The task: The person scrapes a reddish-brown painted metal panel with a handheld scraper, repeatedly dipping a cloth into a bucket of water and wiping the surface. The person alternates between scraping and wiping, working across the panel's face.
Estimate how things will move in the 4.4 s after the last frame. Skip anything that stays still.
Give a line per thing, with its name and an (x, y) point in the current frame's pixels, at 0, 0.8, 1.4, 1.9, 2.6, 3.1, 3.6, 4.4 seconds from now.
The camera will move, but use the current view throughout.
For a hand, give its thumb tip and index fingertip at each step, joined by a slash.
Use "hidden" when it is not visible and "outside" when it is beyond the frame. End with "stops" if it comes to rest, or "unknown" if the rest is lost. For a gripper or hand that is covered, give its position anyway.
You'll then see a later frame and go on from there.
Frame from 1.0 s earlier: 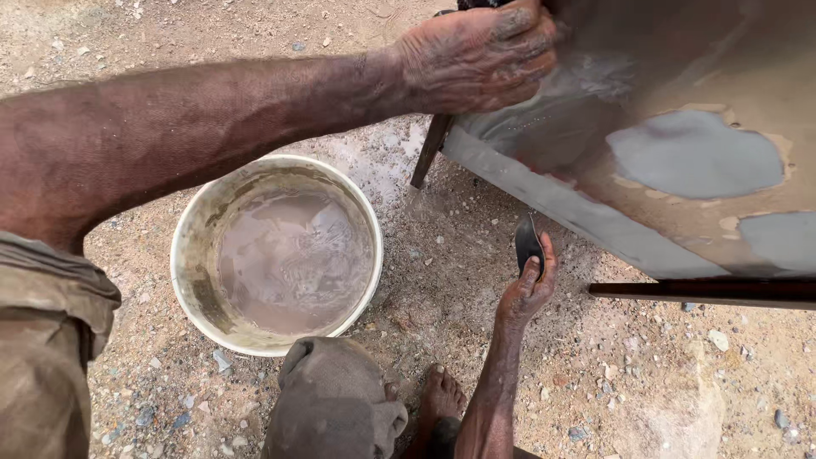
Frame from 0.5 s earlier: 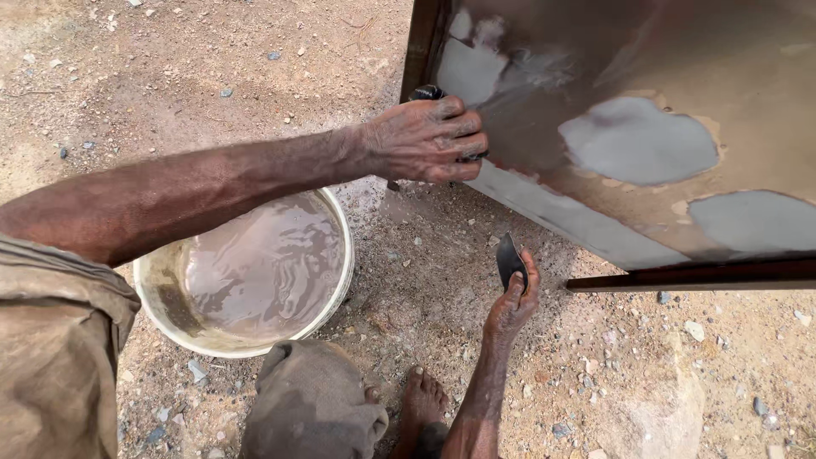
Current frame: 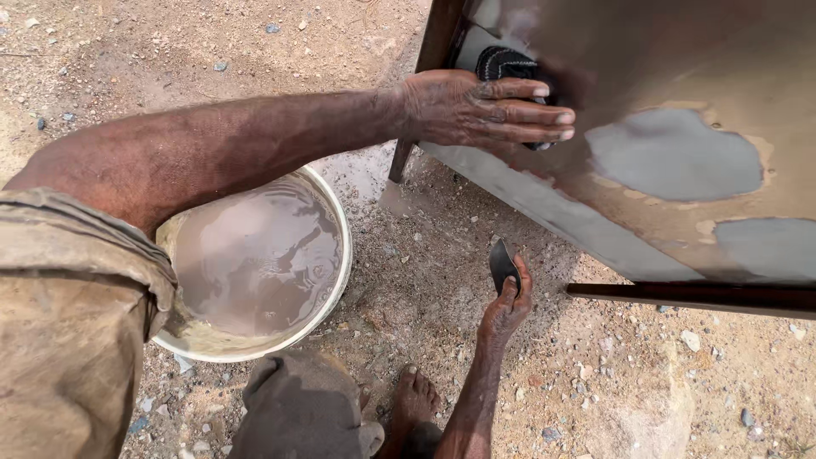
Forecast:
dark striped cloth: (513, 79) (263, 178) (195, 270) (193, 274) (242, 243) (333, 210) (179, 305) (192, 299)
flat black scraper: (504, 268) (448, 243) (283, 250) (451, 254) (417, 206) (397, 128) (391, 119) (390, 121)
left hand: (506, 136)/(565, 144) (267, 182)/(284, 160) (222, 271)/(207, 252) (221, 270)/(210, 253) (279, 245)/(276, 231) (349, 216)/(348, 190) (201, 303)/(191, 278) (213, 296)/(196, 275)
right hand: (518, 278)/(517, 260) (438, 248)/(447, 221) (287, 241)/(288, 221) (463, 253)/(472, 237) (410, 206)/(430, 183) (386, 156)/(401, 130) (394, 167)/(404, 148) (392, 173)/(401, 146)

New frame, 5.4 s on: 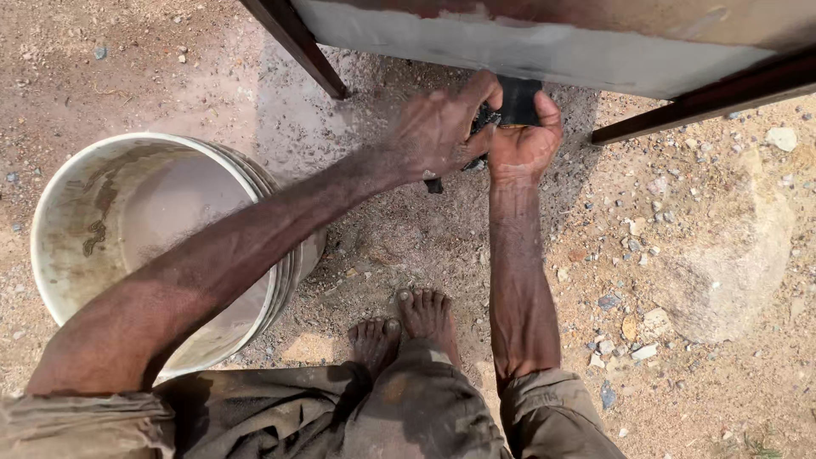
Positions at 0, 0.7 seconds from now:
dark striped cloth: (477, 133) (172, 286)
flat black scraper: (518, 101) (458, 81)
left hand: (488, 118)/(486, 94) (188, 268)/(172, 242)
right hand: (547, 81)/(536, 64) (499, 71)/(489, 59)

